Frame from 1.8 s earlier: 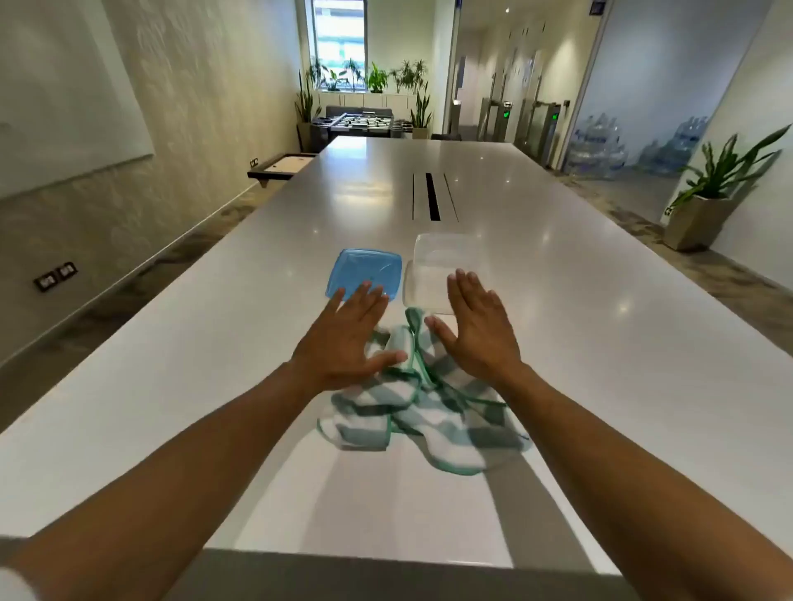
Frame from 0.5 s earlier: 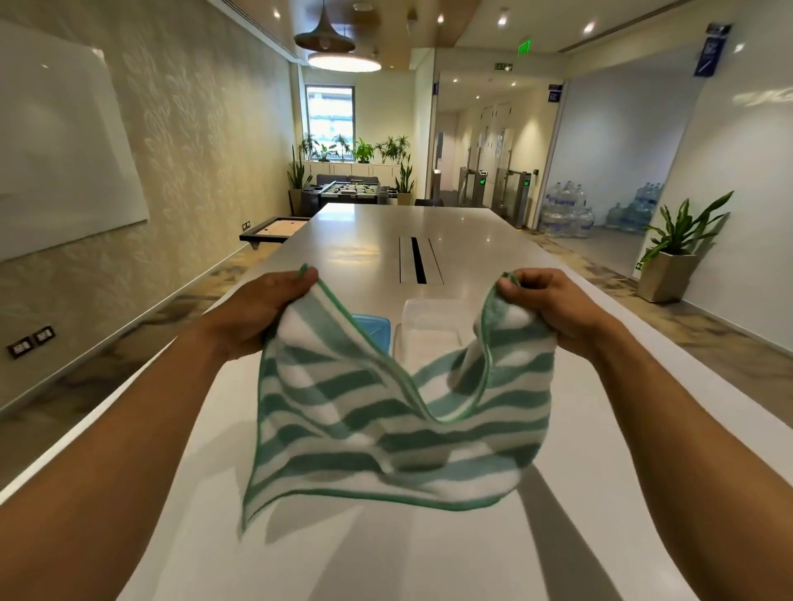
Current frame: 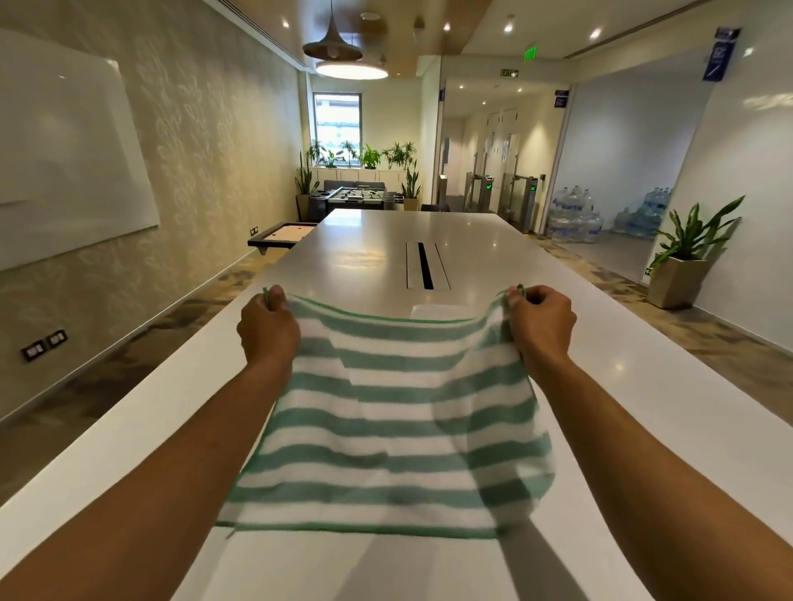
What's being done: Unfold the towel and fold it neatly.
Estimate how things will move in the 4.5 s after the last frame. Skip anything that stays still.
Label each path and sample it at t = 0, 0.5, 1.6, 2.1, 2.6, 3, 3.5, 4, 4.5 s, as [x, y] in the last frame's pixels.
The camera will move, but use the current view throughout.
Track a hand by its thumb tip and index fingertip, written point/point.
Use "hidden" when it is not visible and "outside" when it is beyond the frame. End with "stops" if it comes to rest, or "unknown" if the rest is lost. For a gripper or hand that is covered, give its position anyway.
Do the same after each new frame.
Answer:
green and white striped towel: [396, 421] [402, 447] [407, 455] [411, 449] [423, 403] [414, 341] [418, 377] [413, 353] [391, 387]
left hand: [272, 285]/[281, 302] [402, 305]/[401, 315] [394, 328]/[402, 324] [411, 352]/[397, 312] [360, 308]/[355, 302] [350, 238]/[336, 214] [348, 240]/[333, 222] [334, 239]/[319, 223] [334, 243]/[320, 224]
right hand: [512, 285]/[508, 296] [408, 306]/[404, 311] [406, 326]/[388, 326] [423, 306]/[410, 311] [508, 256]/[488, 259] [533, 236]/[513, 237] [505, 235]/[493, 237] [493, 248]/[480, 255] [475, 259]/[472, 260]

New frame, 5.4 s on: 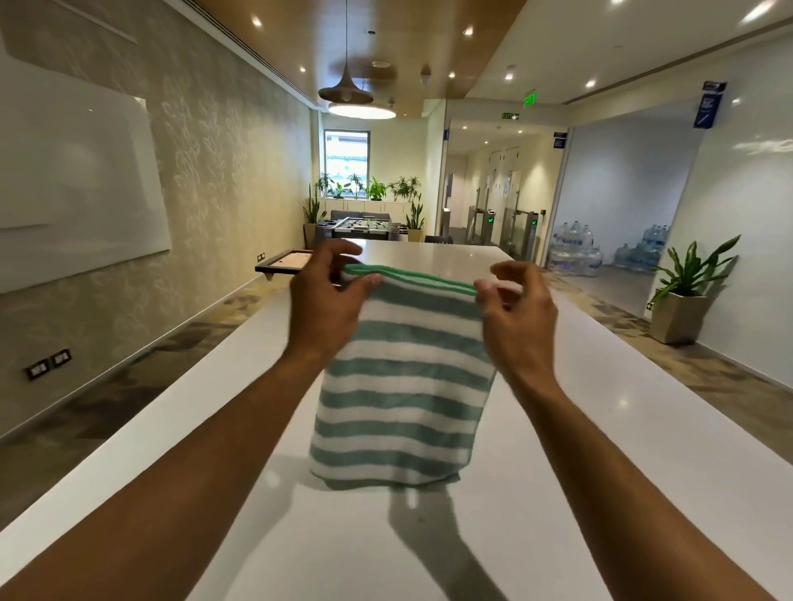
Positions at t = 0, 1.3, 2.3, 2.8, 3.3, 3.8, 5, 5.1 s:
green and white striped towel: [404, 378] [390, 432] [412, 392] [431, 425] [437, 410] [434, 410] [424, 385] [424, 384]
left hand: [381, 274]/[361, 249] [426, 318]/[414, 271] [302, 322]/[305, 340] [327, 333]/[306, 341] [320, 367]/[337, 349] [315, 351]/[323, 330] [301, 326]/[307, 320] [305, 328]/[300, 313]
right hand: [479, 278]/[492, 266] [414, 299]/[420, 294] [548, 304]/[546, 290] [553, 319]/[546, 312] [539, 316]/[533, 308] [553, 321]/[548, 312] [567, 311]/[559, 308] [569, 310]/[559, 306]

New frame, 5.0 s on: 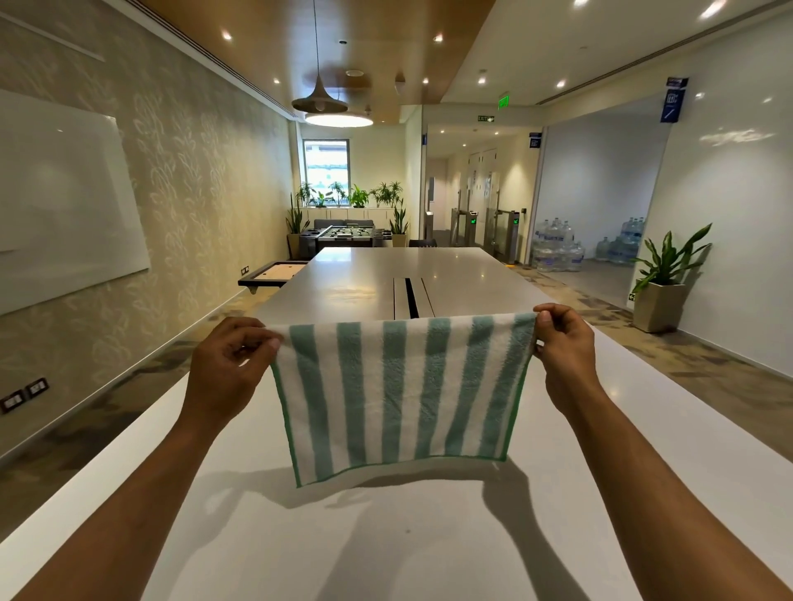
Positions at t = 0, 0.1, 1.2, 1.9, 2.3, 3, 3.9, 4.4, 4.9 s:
green and white striped towel: [401, 394] [401, 394] [399, 463] [398, 452] [373, 434] [393, 396] [383, 382] [391, 414] [396, 423]
left hand: [273, 342]/[278, 336] [277, 343]/[270, 329] [385, 346]/[391, 327] [390, 333]/[392, 327] [385, 329]/[381, 309] [361, 382]/[301, 313] [340, 384]/[347, 365] [324, 379]/[335, 370] [324, 385]/[327, 387]
right hand: [540, 311]/[532, 309] [542, 310]/[532, 307] [396, 318]/[398, 309] [389, 323]/[389, 313] [386, 334]/[388, 316] [418, 362]/[412, 362] [420, 399]/[417, 363] [431, 372]/[423, 365] [445, 384]/[438, 389]

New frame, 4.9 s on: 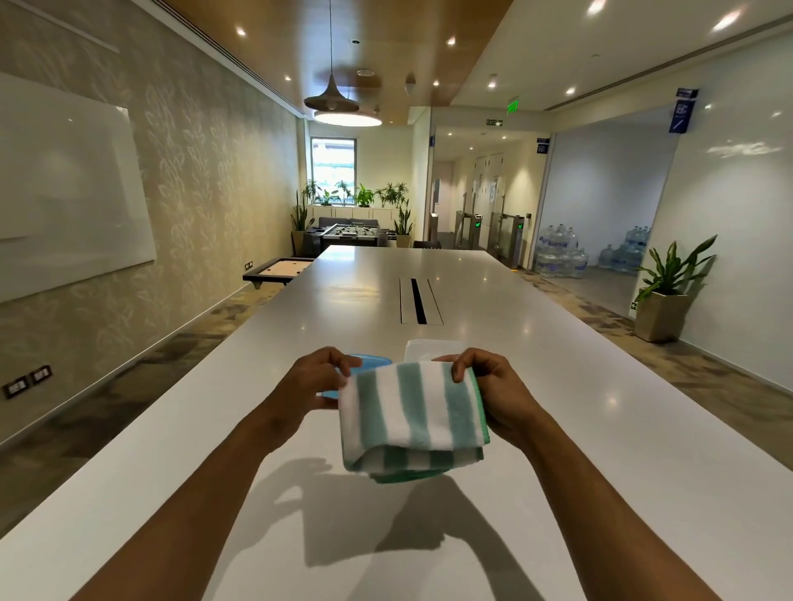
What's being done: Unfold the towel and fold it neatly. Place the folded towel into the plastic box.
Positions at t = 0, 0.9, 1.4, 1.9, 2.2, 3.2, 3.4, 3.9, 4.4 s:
green and white striped towel: [413, 419] [381, 411] [372, 424] [421, 384] [457, 350] [430, 367] [430, 367] [433, 367] [437, 366]
left hand: [344, 380]/[346, 382] [393, 395]/[383, 388] [384, 402]/[375, 400] [406, 372]/[382, 362] [400, 362]/[396, 367] [409, 368]/[407, 366] [409, 367]/[406, 365] [403, 359]/[397, 357] [388, 393]/[378, 393]
right hand: [460, 382]/[456, 387] [401, 385]/[419, 373] [397, 404]/[390, 409] [418, 401]/[421, 358] [461, 368]/[468, 331] [429, 378]/[431, 347] [425, 377]/[428, 373] [420, 372]/[426, 372] [460, 362]/[460, 356]

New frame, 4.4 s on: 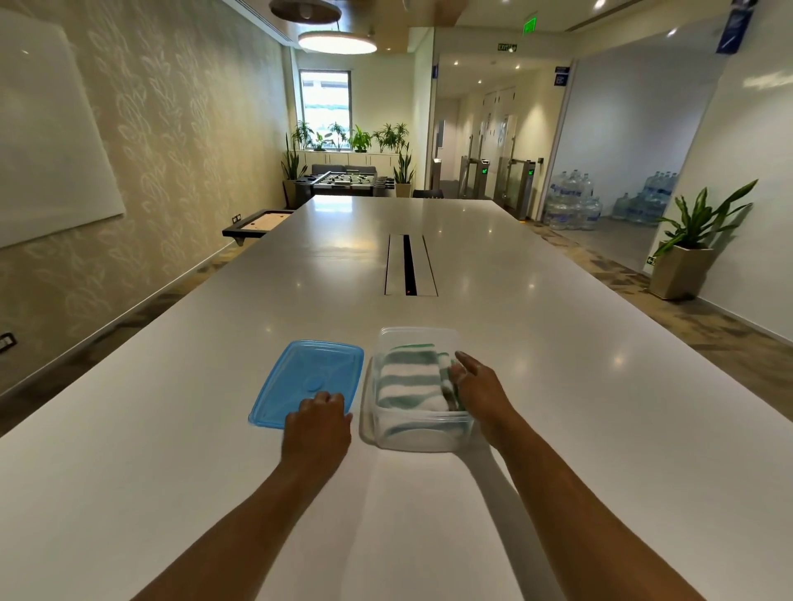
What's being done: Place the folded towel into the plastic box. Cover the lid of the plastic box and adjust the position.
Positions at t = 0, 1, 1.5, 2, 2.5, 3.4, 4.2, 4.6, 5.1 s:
clear plastic box: [420, 397] [420, 397] [420, 397] [408, 414] [408, 417] [407, 407] [404, 409] [404, 406] [405, 422]
blue plastic lid: [310, 383] [407, 327] [407, 360] [409, 365] [408, 367] [407, 377] [405, 380] [405, 376] [404, 370]
left hand: [350, 409]/[337, 407] [336, 342]/[349, 361] [348, 374]/[349, 403] [356, 382]/[357, 397] [356, 389]/[357, 395] [370, 311]/[367, 337] [371, 322]/[377, 339] [362, 306]/[363, 348] [362, 364]/[352, 387]
right hand: [454, 365]/[455, 353] [454, 328]/[449, 333] [452, 351]/[452, 354] [451, 356]/[447, 361] [451, 357]/[449, 364] [449, 324]/[451, 338] [440, 325]/[434, 341] [477, 323]/[467, 345] [451, 359]/[453, 385]

